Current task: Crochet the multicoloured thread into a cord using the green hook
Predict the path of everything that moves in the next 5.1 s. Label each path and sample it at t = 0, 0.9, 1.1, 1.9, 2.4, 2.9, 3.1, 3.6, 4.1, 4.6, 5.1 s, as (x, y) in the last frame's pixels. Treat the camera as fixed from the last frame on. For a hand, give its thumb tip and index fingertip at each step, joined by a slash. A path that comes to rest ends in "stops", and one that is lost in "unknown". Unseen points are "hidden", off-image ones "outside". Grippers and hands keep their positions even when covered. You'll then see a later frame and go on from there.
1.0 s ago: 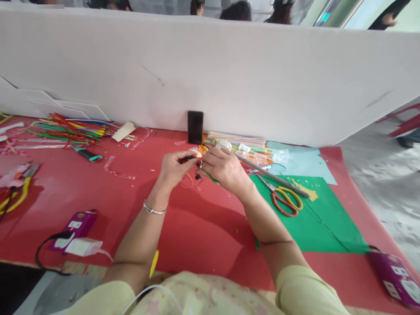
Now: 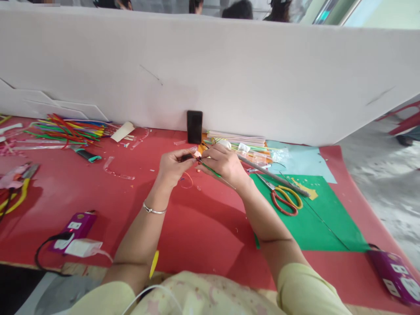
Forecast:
green crochet hook: (212, 171) (218, 156) (215, 158) (217, 158) (218, 157) (221, 159) (222, 161) (222, 162) (222, 166) (217, 159) (209, 157)
multicoloured thread cord: (196, 160) (197, 161) (196, 160) (197, 163) (197, 163) (193, 173) (193, 173) (190, 174) (188, 175) (188, 171) (193, 161)
left hand: (200, 159)/(197, 153) (199, 159)/(199, 148) (196, 156)/(194, 142) (195, 163)/(198, 153) (197, 160)/(195, 152) (194, 163)/(196, 156) (193, 164)/(197, 157) (191, 168)/(197, 163) (190, 168)/(196, 162) (189, 165)/(195, 157) (193, 159)/(192, 144)
right hand: (196, 168)/(200, 167) (210, 145)/(200, 155) (211, 141)/(201, 157) (214, 150)/(202, 166) (213, 150)/(201, 165) (211, 163)/(202, 168) (210, 167)/(203, 169) (210, 168)/(202, 173) (209, 174)/(202, 174) (212, 150)/(204, 170) (203, 145)/(200, 162)

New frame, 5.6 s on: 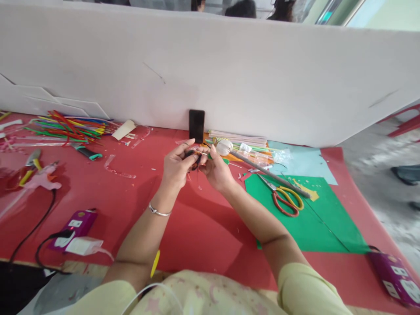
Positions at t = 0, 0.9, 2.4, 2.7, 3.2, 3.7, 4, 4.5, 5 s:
green crochet hook: (219, 158) (221, 159) (227, 167) (229, 161) (225, 165) (234, 172) (235, 170) (228, 165) (227, 167)
multicoloured thread cord: (197, 161) (199, 160) (192, 172) (195, 172) (198, 160) (206, 163) (210, 165) (211, 176) (212, 179)
left hand: (200, 155)/(196, 140) (199, 157)/(198, 143) (195, 163)/(199, 151) (198, 162)/(201, 151) (201, 155)/(196, 146) (209, 163)/(206, 148) (212, 164)/(209, 148) (213, 169)/(214, 155) (212, 175)/(214, 160)
right hand: (212, 141)/(200, 153) (221, 150)/(204, 164) (213, 174)/(206, 173) (219, 156)/(204, 167) (211, 155)/(198, 168) (223, 157)/(211, 171) (234, 156)/(214, 169) (232, 144)/(222, 173) (229, 145)/(223, 175)

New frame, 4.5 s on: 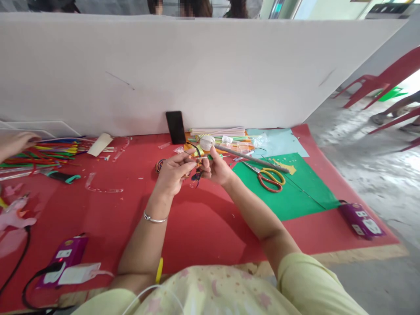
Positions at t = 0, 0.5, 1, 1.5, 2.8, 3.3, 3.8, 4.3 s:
left hand: (197, 164)/(196, 152) (197, 170)/(197, 156) (195, 170)/(196, 155) (193, 168)/(194, 154) (194, 160)/(184, 141) (193, 156)/(183, 138) (189, 156)/(182, 140) (190, 156)/(185, 142)
right hand: (211, 138)/(207, 167) (209, 140)/(209, 169) (206, 145)/(208, 168) (204, 140)/(206, 167) (203, 143)/(198, 162) (192, 163)/(196, 168) stops

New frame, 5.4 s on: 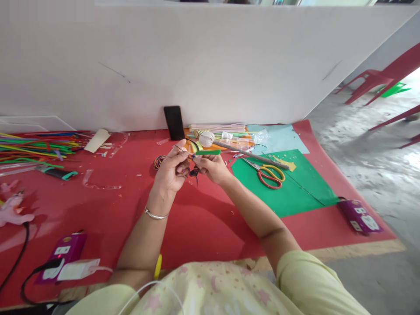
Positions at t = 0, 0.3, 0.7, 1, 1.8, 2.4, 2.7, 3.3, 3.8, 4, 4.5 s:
green crochet hook: (208, 153) (209, 154) (211, 156) (211, 157) (207, 164) (210, 159) (213, 157) (214, 156) (214, 160) (212, 163) (201, 168)
multicoloured thread cord: (194, 168) (194, 169) (195, 169) (196, 169) (195, 165) (205, 174) (202, 178) (200, 178) (192, 167) (192, 164) (183, 149)
left hand: (191, 154)/(185, 140) (191, 154)/(185, 141) (192, 153)/(185, 137) (193, 152)/(184, 135) (194, 155)/(179, 135) (198, 168)/(197, 151) (198, 172)/(199, 152) (196, 172)/(198, 153) (190, 167)/(191, 148) (189, 163)/(188, 146) (182, 153)/(173, 138)
right hand: (192, 158)/(199, 164) (192, 157)/(199, 163) (193, 157)/(201, 164) (192, 157)/(198, 164) (198, 155)/(197, 167) (202, 152)/(205, 170) (204, 158)/(207, 169) (205, 157)/(203, 166) (200, 161)/(206, 170) (199, 162)/(199, 167) (189, 167)/(183, 162)

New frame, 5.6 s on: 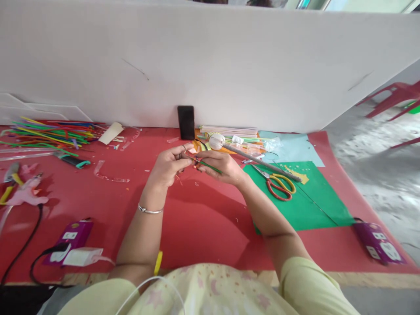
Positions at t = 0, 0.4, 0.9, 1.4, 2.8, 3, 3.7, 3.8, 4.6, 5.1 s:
green crochet hook: (211, 167) (217, 168) (220, 160) (215, 163) (215, 158) (214, 158) (218, 158) (218, 158) (224, 161) (226, 160)
multicoloured thread cord: (195, 162) (194, 165) (199, 172) (198, 169) (195, 164) (193, 167) (197, 170) (199, 171) (197, 173) (197, 175)
left hand: (194, 162)/(195, 148) (192, 161)/(194, 152) (194, 165)/(198, 155) (201, 165)/(198, 148) (198, 151)/(192, 143) (197, 154)/(194, 146) (198, 160)/(194, 149) (198, 161)/(195, 150) (195, 167)/(198, 156) (196, 168)/(199, 158)
right hand: (200, 169)/(196, 166) (206, 169)/(202, 171) (212, 159)/(209, 171) (205, 161)/(198, 171) (210, 150)/(201, 155) (209, 151)/(196, 158) (212, 158)/(202, 166) (212, 160)/(202, 164) (216, 171)/(205, 162) (216, 162)/(208, 166)

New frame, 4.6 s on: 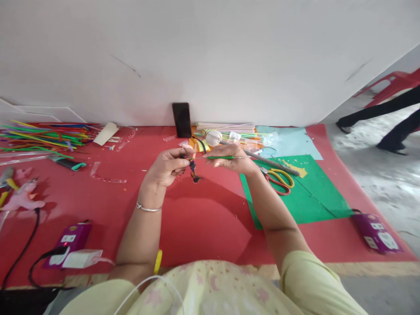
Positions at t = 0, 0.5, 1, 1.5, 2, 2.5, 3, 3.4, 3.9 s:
green crochet hook: (220, 157) (223, 156) (205, 154) (212, 154) (212, 154) (215, 154) (215, 156) (213, 156) (212, 159)
multicoloured thread cord: (193, 171) (194, 173) (195, 154) (194, 160) (193, 155) (191, 157) (189, 157) stops
left hand: (191, 164)/(194, 153) (192, 166)/(195, 155) (190, 151)/(187, 140) (193, 153)/(188, 142) (194, 152)/(188, 142) (190, 155)/(189, 145) (189, 156)/(189, 145) (190, 152)/(189, 146) (189, 156)/(188, 149)
right hand: (213, 168)/(202, 159) (212, 159)/(205, 163) (203, 138)/(195, 154) (207, 149)/(201, 162) (209, 143)/(201, 155) (214, 149)/(203, 152) (209, 153)/(196, 158) (208, 156)/(194, 157) (205, 162)/(192, 158)

